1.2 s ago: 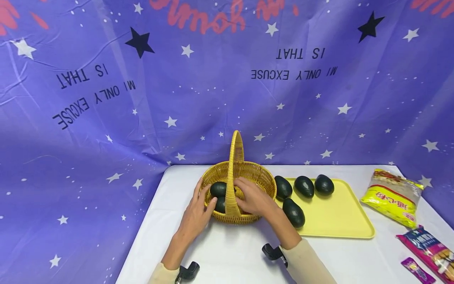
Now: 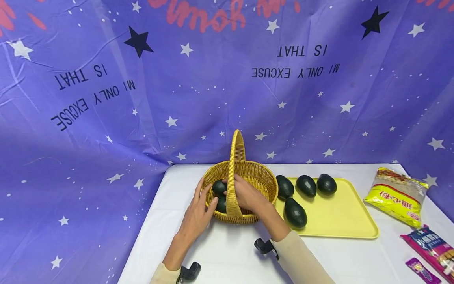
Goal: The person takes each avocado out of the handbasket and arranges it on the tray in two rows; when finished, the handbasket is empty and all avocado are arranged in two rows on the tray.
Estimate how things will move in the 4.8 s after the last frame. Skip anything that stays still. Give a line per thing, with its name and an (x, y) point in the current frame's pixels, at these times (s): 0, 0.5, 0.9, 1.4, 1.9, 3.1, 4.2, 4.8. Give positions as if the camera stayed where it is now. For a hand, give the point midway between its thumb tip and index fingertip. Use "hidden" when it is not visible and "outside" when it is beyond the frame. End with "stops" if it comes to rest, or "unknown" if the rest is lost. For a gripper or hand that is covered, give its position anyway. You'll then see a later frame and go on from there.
dark green avocado: (221, 188) (222, 186) (222, 185) (222, 185) (224, 186) (231, 187) (240, 188) (244, 188)
right hand: (222, 188) (222, 186) (222, 185) (222, 186) (225, 186) (233, 186) (238, 188) (243, 188)

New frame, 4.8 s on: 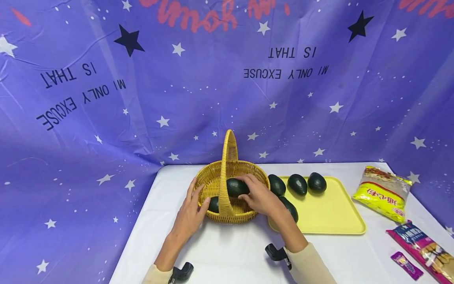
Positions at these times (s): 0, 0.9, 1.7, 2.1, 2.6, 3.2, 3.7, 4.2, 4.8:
dark green avocado: (237, 188) (243, 187) (251, 186) (257, 186) (263, 186) (269, 187) (276, 187) (283, 189) (290, 190)
right hand: (236, 188) (243, 187) (252, 187) (257, 188) (264, 187) (270, 188) (277, 190) (286, 190) (294, 192)

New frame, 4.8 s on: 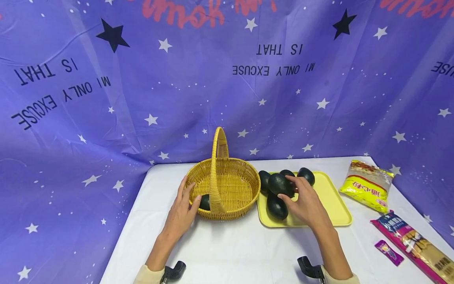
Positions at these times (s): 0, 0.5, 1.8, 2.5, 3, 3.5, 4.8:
dark green avocado: (280, 185) (288, 189) (297, 200) (298, 202) (297, 202) (298, 202) (303, 200)
right hand: (283, 187) (291, 192) (299, 202) (299, 204) (299, 205) (300, 204) (302, 201)

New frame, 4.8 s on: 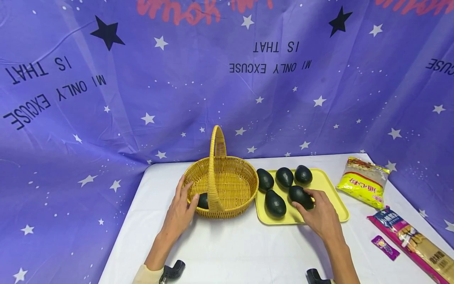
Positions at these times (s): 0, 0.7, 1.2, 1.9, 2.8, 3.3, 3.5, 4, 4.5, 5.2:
right hand: (299, 198) (298, 196) (290, 191) (277, 187) (260, 187) (249, 188) (245, 189) (238, 191) (231, 192) (221, 193)

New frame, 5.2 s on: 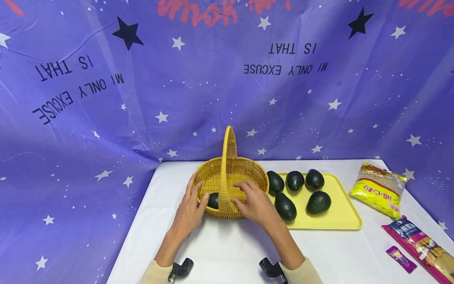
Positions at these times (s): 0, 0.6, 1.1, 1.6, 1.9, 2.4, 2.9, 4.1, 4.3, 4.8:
dark green avocado: (214, 200) (214, 200) (214, 200) (214, 200) (215, 200) (214, 199) (213, 198) (220, 192) (222, 191) (228, 190)
right hand: (231, 193) (228, 194) (228, 194) (224, 198) (222, 201) (217, 198) (214, 197) (224, 196) (225, 192) (228, 190)

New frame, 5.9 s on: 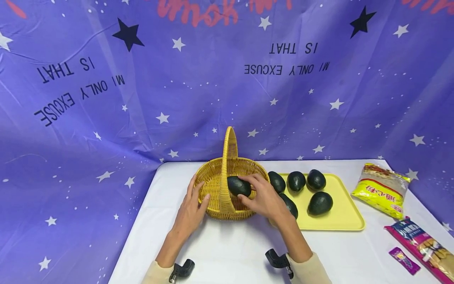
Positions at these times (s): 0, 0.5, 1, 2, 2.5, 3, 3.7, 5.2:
dark green avocado: (238, 187) (244, 186) (251, 184) (265, 185) (274, 185) (283, 185) (296, 188) (320, 193)
right hand: (238, 188) (244, 187) (252, 185) (266, 186) (275, 186) (285, 187) (298, 189) (322, 194)

